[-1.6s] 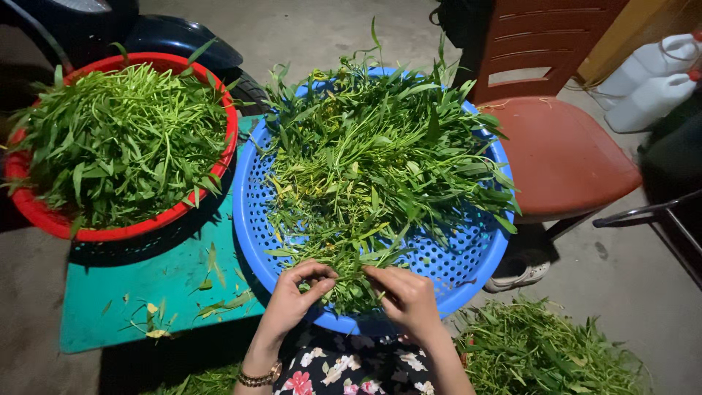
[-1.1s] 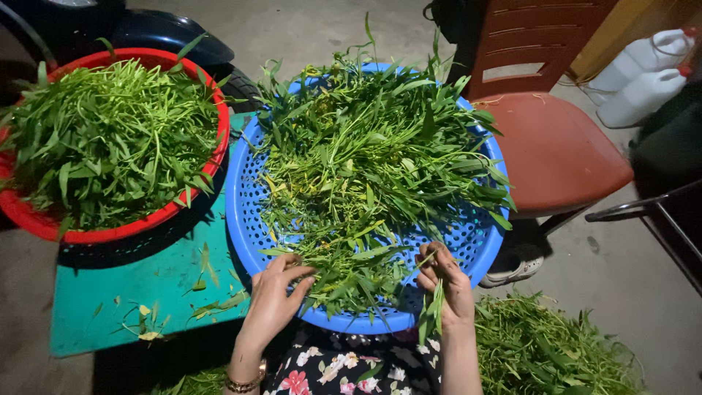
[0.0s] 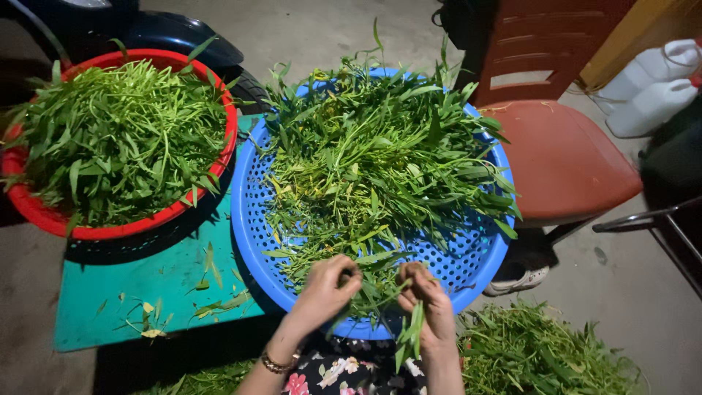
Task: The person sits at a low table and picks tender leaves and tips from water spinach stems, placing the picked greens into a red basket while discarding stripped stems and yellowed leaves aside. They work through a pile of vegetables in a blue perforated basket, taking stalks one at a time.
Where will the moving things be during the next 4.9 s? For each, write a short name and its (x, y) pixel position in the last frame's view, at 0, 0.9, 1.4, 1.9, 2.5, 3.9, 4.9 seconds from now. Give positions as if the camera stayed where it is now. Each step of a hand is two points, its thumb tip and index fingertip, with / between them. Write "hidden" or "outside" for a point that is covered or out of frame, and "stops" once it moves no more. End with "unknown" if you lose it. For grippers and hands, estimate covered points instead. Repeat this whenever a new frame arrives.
bunch of water spinach tips: (412, 327) (398, 327) (407, 330) (407, 302) (404, 297) (422, 315) (445, 313)
water spinach stalk: (362, 294) (329, 274) hidden hidden hidden hidden hidden
water spinach stalk: hidden hidden (353, 142) (352, 185) (364, 272) (381, 278) hidden
left hand: (361, 278)/(356, 276) (322, 274)/(322, 266) (332, 173)/(320, 170) (317, 236)/(312, 227) (339, 279)/(336, 273) (384, 272)/(386, 272) (303, 197)/(299, 191)
right hand: (420, 275)/(412, 273) (414, 276)/(408, 280) (424, 278)/(417, 280) (386, 277)/(384, 272) (371, 278)/(364, 262) (443, 271)/(438, 275) (489, 280)/(473, 277)

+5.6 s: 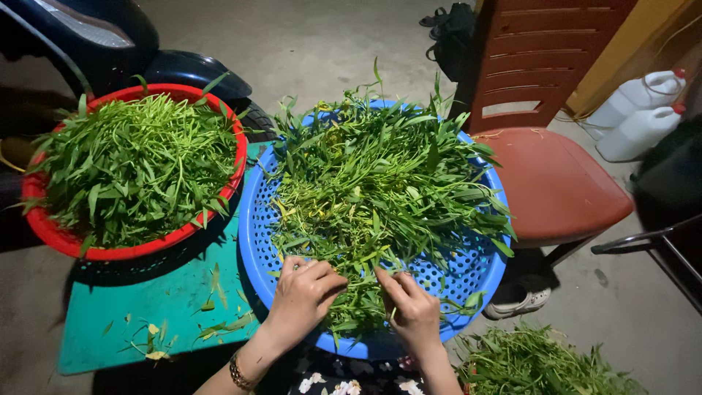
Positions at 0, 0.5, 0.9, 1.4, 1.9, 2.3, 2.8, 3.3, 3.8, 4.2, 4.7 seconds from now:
bunch of water spinach tips: (430, 307) (411, 315) (418, 321) (395, 314) (374, 315) (423, 319) (413, 318) (414, 323) (391, 306) (415, 316) (406, 335)
water spinach stalk: (364, 280) (325, 298) hidden hidden hidden hidden hidden hidden hidden hidden hidden
water spinach stalk: hidden hidden (315, 196) (309, 233) (347, 293) hidden hidden hidden hidden hidden hidden
water spinach stalk: hidden hidden hidden hidden hidden (329, 207) (361, 176) (360, 248) (353, 279) (339, 294) (382, 311)
left hand: (344, 291)/(342, 285) (305, 303)/(305, 287) (301, 206)/(298, 198) (288, 243)/(287, 236) (340, 289)/(337, 284) (307, 231)/(304, 225) (316, 215)/(314, 207) (316, 271)/(317, 264) (332, 290)/(333, 284) (320, 292)/(318, 271) (390, 307)/(385, 301)
right hand: (386, 292)/(379, 270) (404, 290)/(400, 288) (413, 292)/(409, 298) (381, 296)/(380, 295) (355, 299)/(354, 293) (417, 291)/(410, 297) (409, 297)/(401, 303) (398, 301)/(400, 303) (358, 301)/(355, 284) (418, 274)/(411, 272) (416, 290)/(407, 289)

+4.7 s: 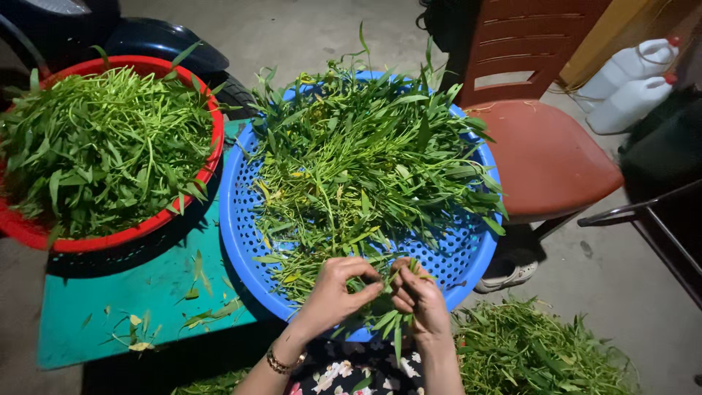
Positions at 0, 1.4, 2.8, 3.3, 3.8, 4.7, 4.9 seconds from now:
bunch of water spinach tips: (397, 313) (428, 282) (441, 307) (440, 304) (428, 307) (426, 292) (418, 289)
water spinach stalk: hidden hidden (321, 174) (316, 178) (358, 247) (361, 278) (353, 285)
left hand: (381, 286)/(375, 280) (355, 290)/(356, 282) (303, 198)/(297, 192) (299, 220)/(295, 213) (327, 273)/(322, 265) (325, 288)/(323, 280) (326, 291)/(323, 284)
right hand: (407, 268)/(398, 267) (383, 287)/(383, 265) (453, 290)/(447, 286) (457, 285)/(448, 282) (410, 287)/(411, 280) (391, 300)/(386, 271) (403, 271)/(404, 266)

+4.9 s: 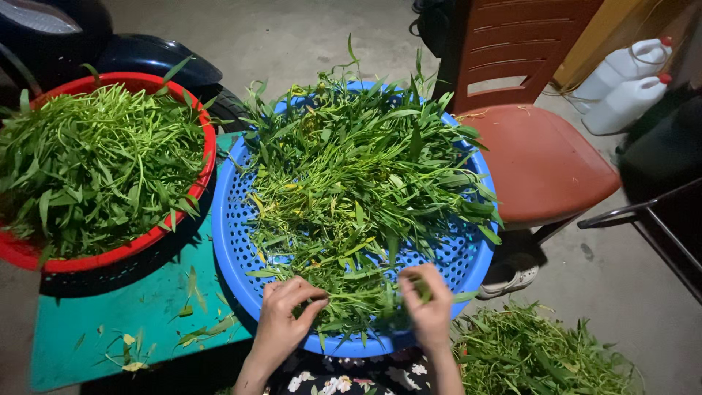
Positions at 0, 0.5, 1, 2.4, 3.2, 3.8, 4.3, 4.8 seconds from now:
bunch of water spinach tips: (417, 298) (405, 326) (397, 330) (413, 313) (396, 293) (399, 293) (398, 293) (382, 310)
water spinach stalk: (351, 296) (380, 298) (362, 304) hidden hidden hidden hidden hidden
water spinach stalk: hidden hidden hidden (327, 210) (352, 289) hidden hidden hidden
water spinach stalk: hidden hidden hidden hidden hidden (328, 175) (313, 201) (349, 287)
left hand: (323, 303)/(321, 296) (373, 303)/(368, 290) (356, 293)/(354, 291) (301, 240)/(305, 233) (343, 300)/(340, 294) (303, 204)/(294, 192) (286, 236)/(288, 216) (337, 284)/(343, 279)
right hand: (402, 281)/(402, 276) (406, 286)/(404, 284) (404, 284)/(398, 281) (410, 298)/(412, 286) (364, 294)/(363, 275) (391, 281)/(389, 276) (389, 276)/(389, 272) (364, 289)/(363, 291)

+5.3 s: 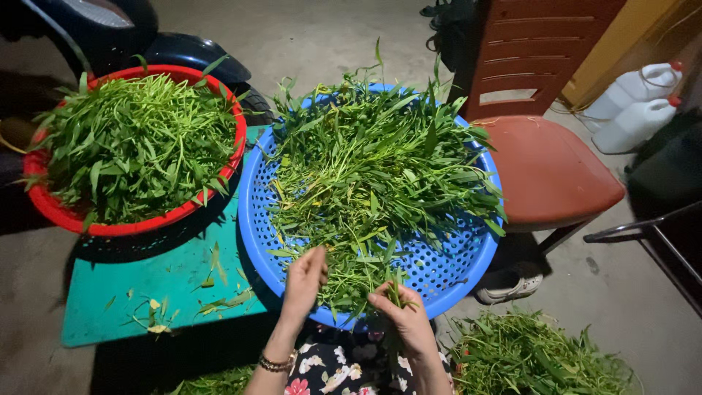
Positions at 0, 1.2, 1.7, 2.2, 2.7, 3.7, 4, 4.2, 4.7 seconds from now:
bunch of water spinach tips: (393, 316) (392, 315) (408, 323) (399, 330) (394, 330) (436, 323) (451, 319) (425, 313) (417, 292)
water spinach stalk: (340, 274) (370, 288) (379, 310) (378, 323) (383, 314) hidden hidden hidden hidden
water spinach stalk: hidden hidden hidden hidden hidden (351, 165) (342, 167) (347, 180) (379, 269)
left hand: (329, 253)/(331, 266) (363, 284)/(365, 278) (352, 289)/(354, 276) (379, 305)/(385, 301) (380, 305)/(383, 303) (335, 196)/(324, 186) (320, 201)/(316, 194) (310, 233)/(306, 226) (338, 289)/(340, 277)
right hand: (374, 298)/(378, 301) (379, 290)/(377, 288) (412, 283)/(406, 280) (402, 292)/(397, 286) (401, 292)/(394, 285) (450, 284)/(442, 289) (467, 288)/(459, 289) (425, 284)/(424, 282) (388, 292)/(371, 260)

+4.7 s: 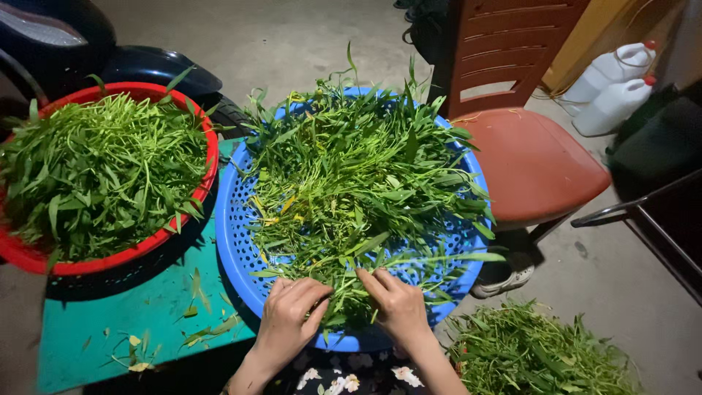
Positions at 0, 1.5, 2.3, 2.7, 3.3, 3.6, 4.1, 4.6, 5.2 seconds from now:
bunch of water spinach tips: (408, 296) (416, 320) (419, 310) (398, 309) (398, 292) (407, 302) (410, 301) (364, 257) (278, 212)
water spinach stalk: (367, 276) (385, 301) (344, 290) (370, 283) (365, 266) (350, 270) hidden hidden hidden
left hand: (327, 302)/(328, 289) (385, 290)/(390, 291) (345, 265)/(343, 262) (378, 269)/(383, 247) (357, 260)/(362, 252) (347, 264)/(349, 256) (408, 288)/(394, 242) (361, 257)/(370, 248) (280, 235)/(285, 216)
right hand: (379, 298)/(359, 268) (430, 277)/(422, 281) (436, 259)/(427, 257) (399, 258)/(394, 255) (379, 271)/(379, 259) (419, 255)/(413, 254) (438, 249)/(425, 247) (437, 249)/(404, 219) (343, 237)/(340, 213)

